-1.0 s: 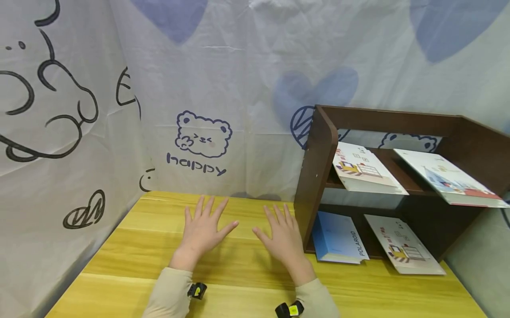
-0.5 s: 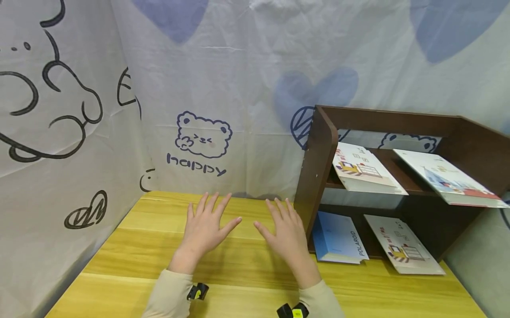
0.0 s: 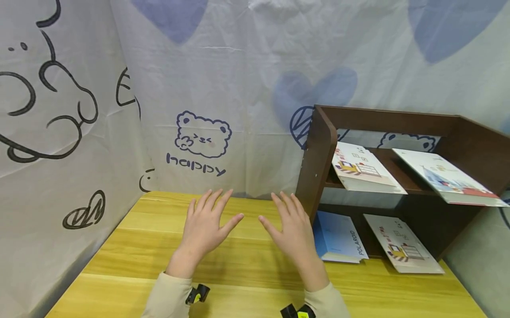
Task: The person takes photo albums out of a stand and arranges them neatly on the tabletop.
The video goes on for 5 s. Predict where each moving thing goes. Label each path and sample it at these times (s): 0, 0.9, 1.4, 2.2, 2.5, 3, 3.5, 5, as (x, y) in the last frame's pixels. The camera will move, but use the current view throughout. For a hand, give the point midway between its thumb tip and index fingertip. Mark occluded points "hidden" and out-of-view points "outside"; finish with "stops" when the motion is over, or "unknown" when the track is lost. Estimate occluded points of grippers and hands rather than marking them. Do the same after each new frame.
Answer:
left hand: (236, 201) (242, 201) (250, 207) (270, 221) (277, 224) (293, 221) (308, 221) (346, 218)
right hand: (264, 204) (284, 195) (305, 193) (334, 191) (346, 193) (364, 196) (376, 199) (425, 202)

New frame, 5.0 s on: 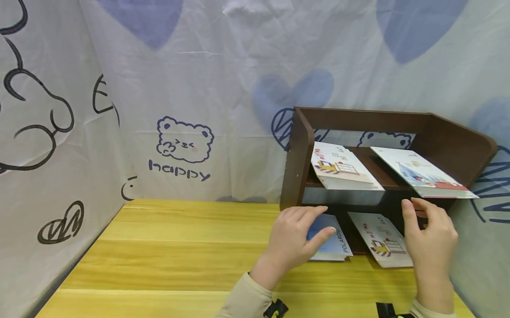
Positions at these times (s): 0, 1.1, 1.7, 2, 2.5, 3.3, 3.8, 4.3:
left hand: (325, 216) (348, 210) (358, 211) (361, 211) (366, 212) (381, 213) (384, 209) (387, 208)
right hand: (400, 197) (435, 189) (445, 185) (450, 184) (457, 184) (459, 185) (456, 184) (456, 188)

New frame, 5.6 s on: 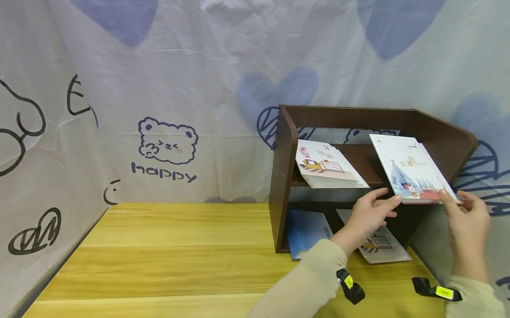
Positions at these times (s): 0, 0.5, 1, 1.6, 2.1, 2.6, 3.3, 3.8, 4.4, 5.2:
white photo album with blue tent cover: (411, 168) (414, 169) (413, 170) (411, 172) (409, 173) (409, 175) (405, 176) (401, 178) (395, 179) (383, 183)
left hand: (385, 190) (386, 191) (384, 192) (381, 197) (378, 198) (376, 199) (370, 202) (366, 204) (361, 207) (347, 210)
right hand: (437, 190) (438, 194) (434, 198) (430, 199) (427, 199) (425, 200) (418, 202) (414, 203) (409, 204) (397, 207)

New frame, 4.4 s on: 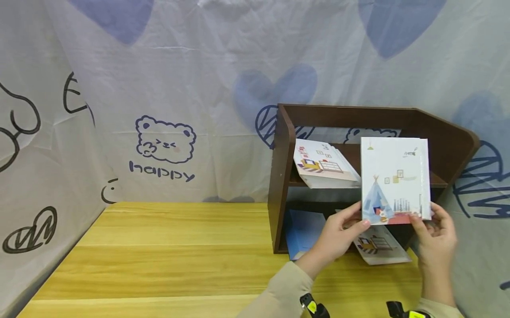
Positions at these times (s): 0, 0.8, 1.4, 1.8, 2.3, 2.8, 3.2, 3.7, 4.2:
white photo album with blue tent cover: (395, 179) (382, 184) (378, 187) (374, 192) (365, 194) (359, 198) (355, 200) (347, 202) (335, 207)
left hand: (360, 208) (346, 211) (341, 214) (335, 218) (327, 220) (320, 224) (315, 225) (306, 227) (294, 232)
right hand: (409, 206) (397, 208) (393, 213) (386, 217) (378, 219) (369, 223) (367, 224) (363, 227) (353, 231)

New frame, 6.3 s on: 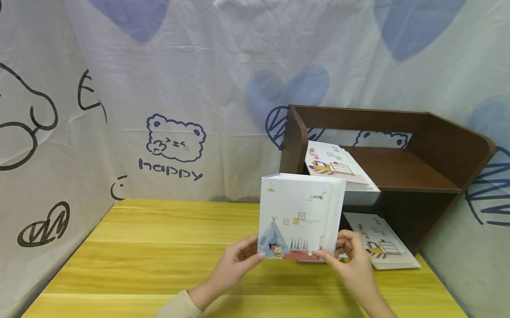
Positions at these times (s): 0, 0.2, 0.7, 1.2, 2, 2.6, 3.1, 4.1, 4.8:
white photo album with blue tent cover: (300, 218) (298, 216) (287, 209) (275, 205) (256, 199) (245, 197) (240, 195) (224, 190) (214, 189)
left hand: (264, 239) (261, 237) (251, 228) (242, 222) (227, 216) (219, 213) (213, 212) (198, 207) (188, 206)
right hand: (321, 240) (318, 238) (308, 234) (297, 230) (277, 226) (266, 221) (259, 218) (243, 211) (232, 210)

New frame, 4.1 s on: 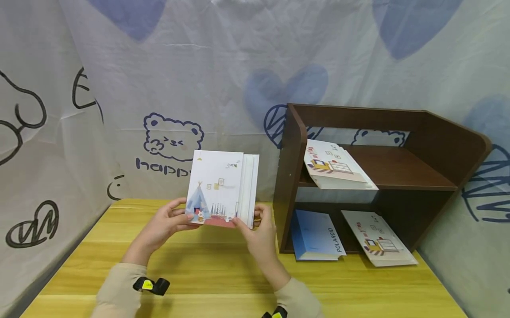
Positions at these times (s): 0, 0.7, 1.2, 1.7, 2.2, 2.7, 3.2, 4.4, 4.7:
white photo album with blue tent cover: (222, 189) (212, 189) (205, 191) (199, 193) (196, 198) (191, 203) (187, 205) (175, 212) (172, 215)
left hand: (197, 206) (186, 205) (179, 205) (173, 206) (169, 209) (166, 214) (161, 216) (149, 225) (146, 226)
right hand: (241, 210) (231, 209) (223, 210) (217, 212) (214, 214) (210, 215) (211, 216) (202, 226) (199, 228)

